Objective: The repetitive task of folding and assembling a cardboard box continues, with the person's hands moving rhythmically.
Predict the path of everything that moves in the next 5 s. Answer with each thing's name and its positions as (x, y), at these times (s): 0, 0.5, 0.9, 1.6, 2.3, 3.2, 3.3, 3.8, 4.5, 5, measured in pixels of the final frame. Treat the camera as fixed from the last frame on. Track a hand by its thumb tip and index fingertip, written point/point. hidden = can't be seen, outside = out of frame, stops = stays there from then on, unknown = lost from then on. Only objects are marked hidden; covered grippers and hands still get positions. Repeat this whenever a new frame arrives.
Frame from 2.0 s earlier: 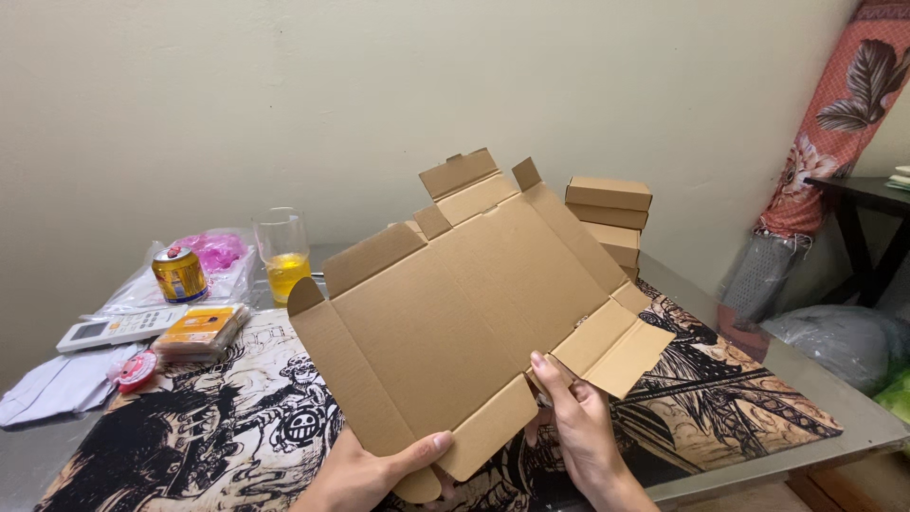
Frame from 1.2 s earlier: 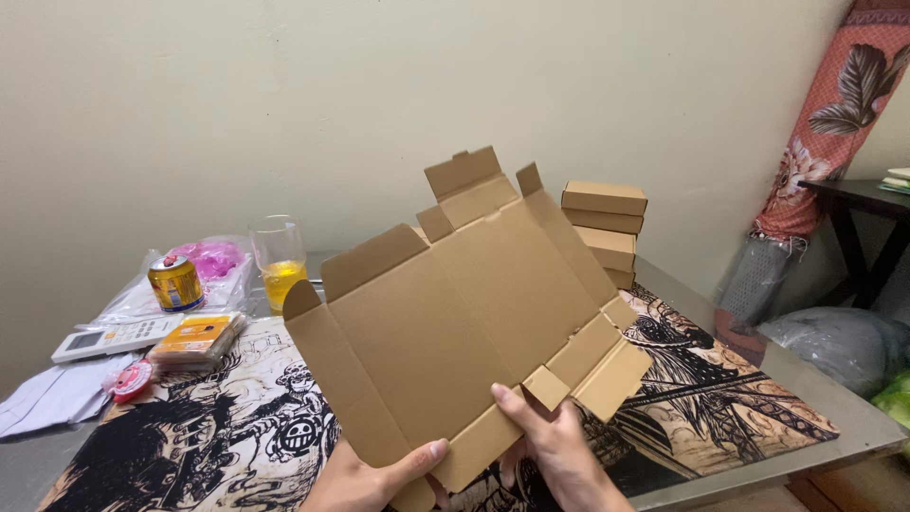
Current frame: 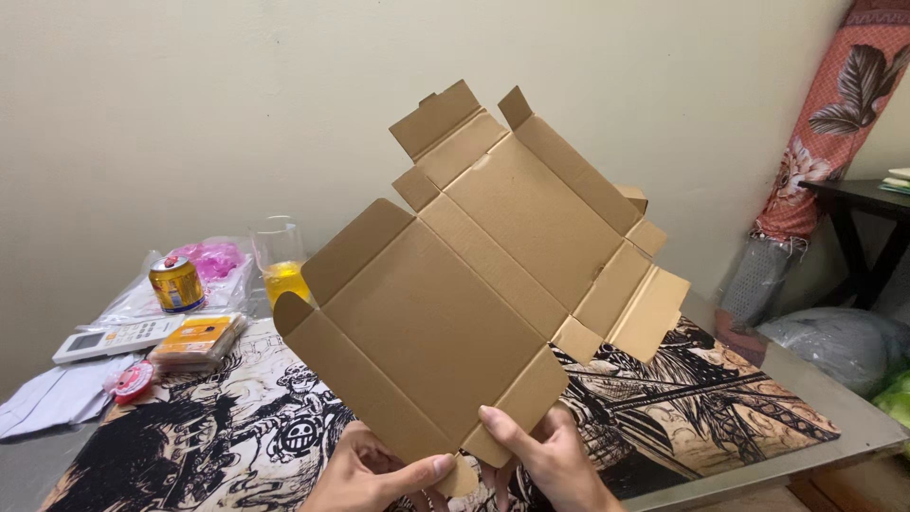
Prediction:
unfolded brown cardboard box blank: (481, 292) (475, 283) (434, 270) (443, 283) (425, 291) (441, 296) (441, 303) (432, 310) (437, 378) (432, 352)
left hand: (451, 461)/(455, 456) (409, 407)/(405, 403) (402, 396)/(395, 388) (425, 420)/(421, 409) (419, 411)/(417, 402) (444, 449)/(442, 421) (427, 424)/(433, 406) (409, 412)/(411, 396) (411, 413)/(417, 413) (387, 396)/(401, 396)
right hand: (479, 415)/(488, 434) (515, 416)/(510, 418) (490, 400)/(483, 405) (557, 353)/(548, 348) (547, 355)/(535, 376) (556, 358)/(551, 369) (561, 358)/(556, 368) (541, 371)/(540, 363) (561, 369)/(553, 375) (534, 388)/(533, 377)

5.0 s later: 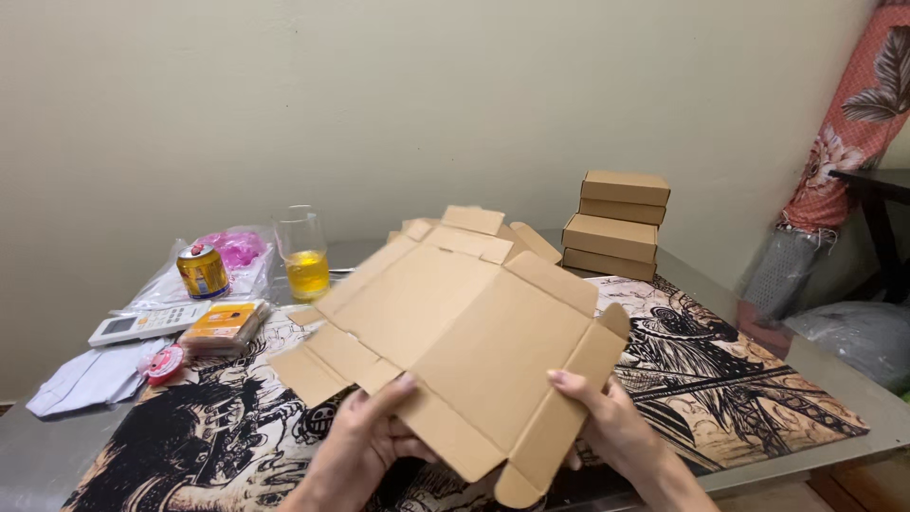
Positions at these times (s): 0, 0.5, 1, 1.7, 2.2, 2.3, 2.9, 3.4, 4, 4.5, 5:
unfolded brown cardboard box blank: (452, 338) (439, 329) (412, 307) (410, 302) (426, 293) (445, 276) (500, 281) (486, 298) (481, 294) (488, 297) (483, 308)
left hand: (409, 381)/(422, 382) (421, 380)/(424, 383) (400, 373)/(401, 364) (410, 379)/(403, 359) (346, 396)/(377, 402) (406, 418)/(444, 394) (408, 374)/(415, 360) (392, 365)/(395, 358) (395, 369)/(398, 362) (406, 376)/(409, 366) (430, 400)/(414, 369)
right hand: (554, 375)/(552, 365) (548, 369)/(540, 363) (516, 397)/(516, 390) (504, 416)/(500, 412) (581, 338)/(571, 327) (603, 326)/(608, 312) (661, 309)/(670, 301) (636, 316)/(627, 309) (638, 315)/(623, 317) (614, 323)/(605, 334) (589, 338)/(589, 335)

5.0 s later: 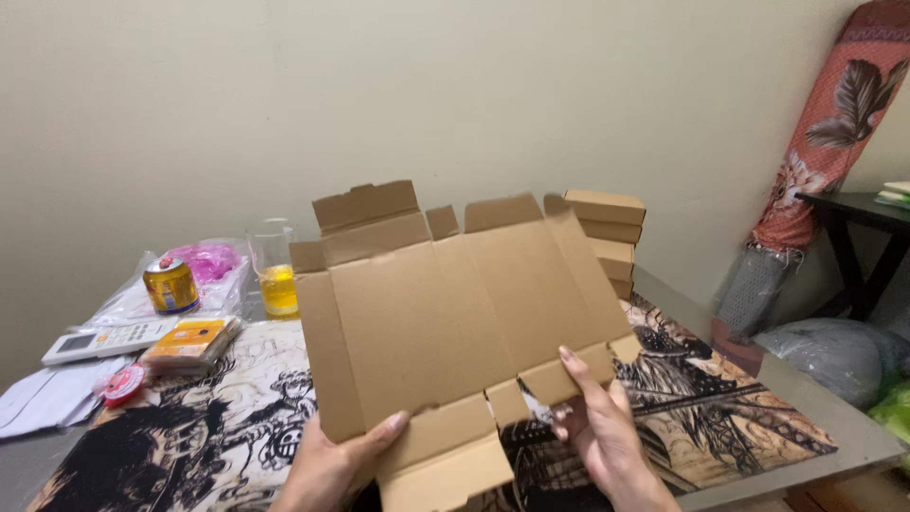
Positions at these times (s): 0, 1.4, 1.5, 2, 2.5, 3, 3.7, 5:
unfolded brown cardboard box blank: (458, 324) (505, 321) (505, 323) (455, 453) (459, 462) (460, 468) (478, 362) (396, 299)
left hand: (401, 419)/(387, 387) (397, 411)/(412, 396) (338, 376)/(353, 371) (387, 462)/(398, 410) (402, 461)/(408, 413) (403, 511)/(400, 427) (276, 344)/(337, 337) (421, 449)/(411, 407)
right hand: (564, 355)/(564, 352) (574, 342)/(574, 331) (570, 349)/(569, 332) (522, 438)/(514, 404) (517, 453)/(511, 411) (526, 491)/(515, 424) (562, 380)/(549, 374) (498, 398)/(492, 389)

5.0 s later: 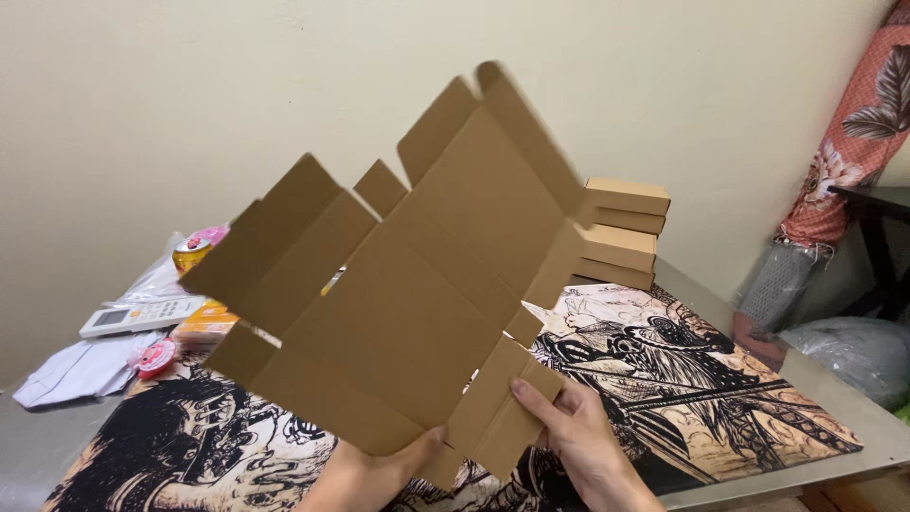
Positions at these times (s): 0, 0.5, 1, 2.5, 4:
unfolded brown cardboard box blank: (419, 284) (425, 298) (422, 291) (421, 291) (496, 303)
left hand: (443, 431)/(432, 391) (454, 440)/(432, 390) (453, 434)/(443, 398) (466, 457)/(466, 444) (443, 423)/(436, 391)
right hand: (518, 385)/(512, 376) (505, 400)/(511, 386) (489, 416)/(489, 405) (503, 419)/(521, 394) (501, 408)/(499, 390)

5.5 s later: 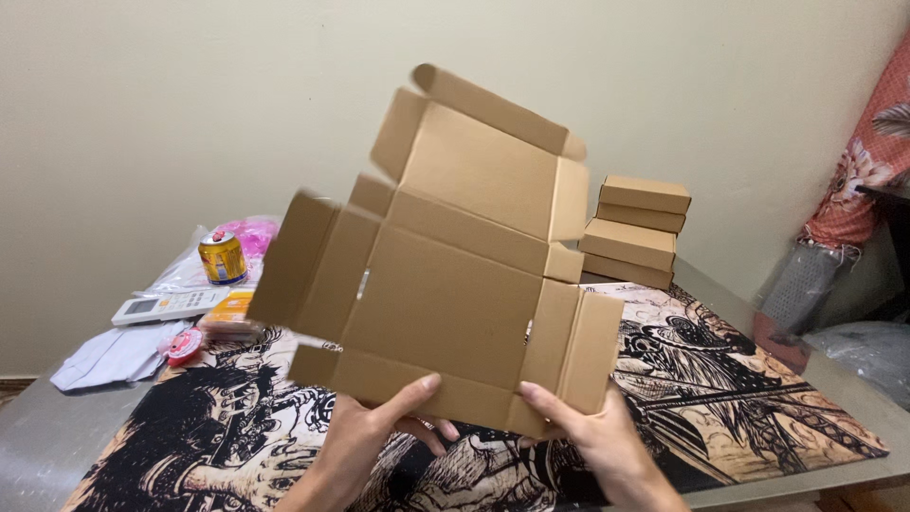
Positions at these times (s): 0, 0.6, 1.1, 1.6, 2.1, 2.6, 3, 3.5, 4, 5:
unfolded brown cardboard box blank: (455, 263) (460, 251) (484, 272) (485, 266) (483, 265) (493, 262) (494, 274) (494, 278) (490, 286) (495, 289)
left hand: (437, 376)/(439, 380) (419, 363)/(368, 362) (428, 369)/(445, 369) (439, 388)/(422, 356) (437, 380)/(433, 413) (442, 387)/(429, 375) (445, 395)/(412, 369) (452, 402)/(429, 382) (457, 407)/(444, 398) (467, 413)/(461, 394)
right hand: (527, 388)/(533, 359) (546, 374)/(540, 373) (579, 354)/(597, 347) (579, 353)/(602, 337) (572, 355)/(566, 353) (548, 372)/(541, 400) (542, 380)/(535, 399) (530, 387)/(533, 428) (529, 389)/(524, 421) (523, 401)/(528, 437)

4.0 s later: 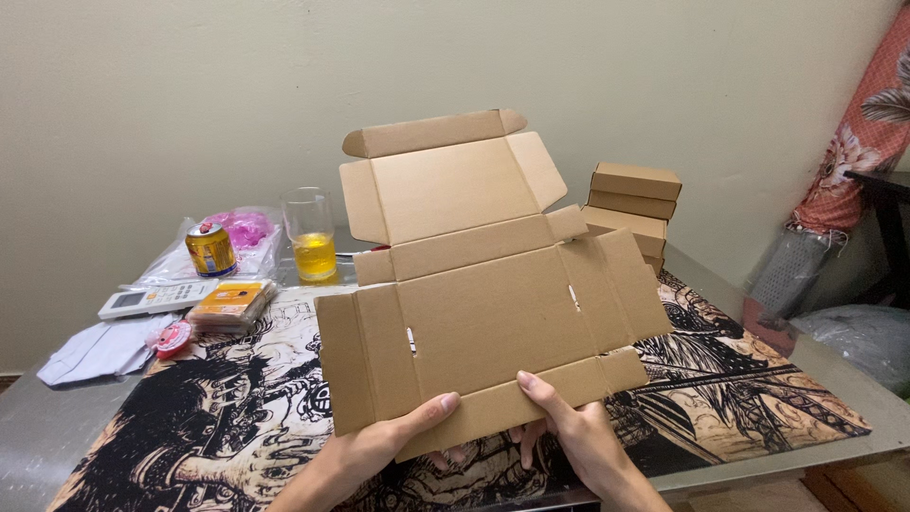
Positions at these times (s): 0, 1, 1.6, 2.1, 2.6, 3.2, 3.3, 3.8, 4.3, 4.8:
unfolded brown cardboard box blank: (481, 277) (486, 280) (484, 287) (486, 285) (450, 272) (445, 268) (434, 264) (442, 264) (456, 271) (462, 278)
left hand: (449, 399)/(436, 390) (458, 405)/(453, 385) (462, 411)/(467, 410) (463, 414)/(464, 396) (435, 381)/(430, 375) (437, 374)/(448, 400) (433, 370)/(445, 400) (435, 372)/(446, 403) (443, 379)/(450, 413) (442, 384)/(442, 390)
right hand: (521, 379)/(516, 411) (516, 392)/(520, 427) (502, 397)/(509, 444) (492, 409)/(502, 461) (539, 361)/(540, 370) (573, 334)/(558, 344) (588, 328)/(557, 334) (593, 335)/(569, 336) (574, 336)/(553, 326) (578, 335)/(551, 336)

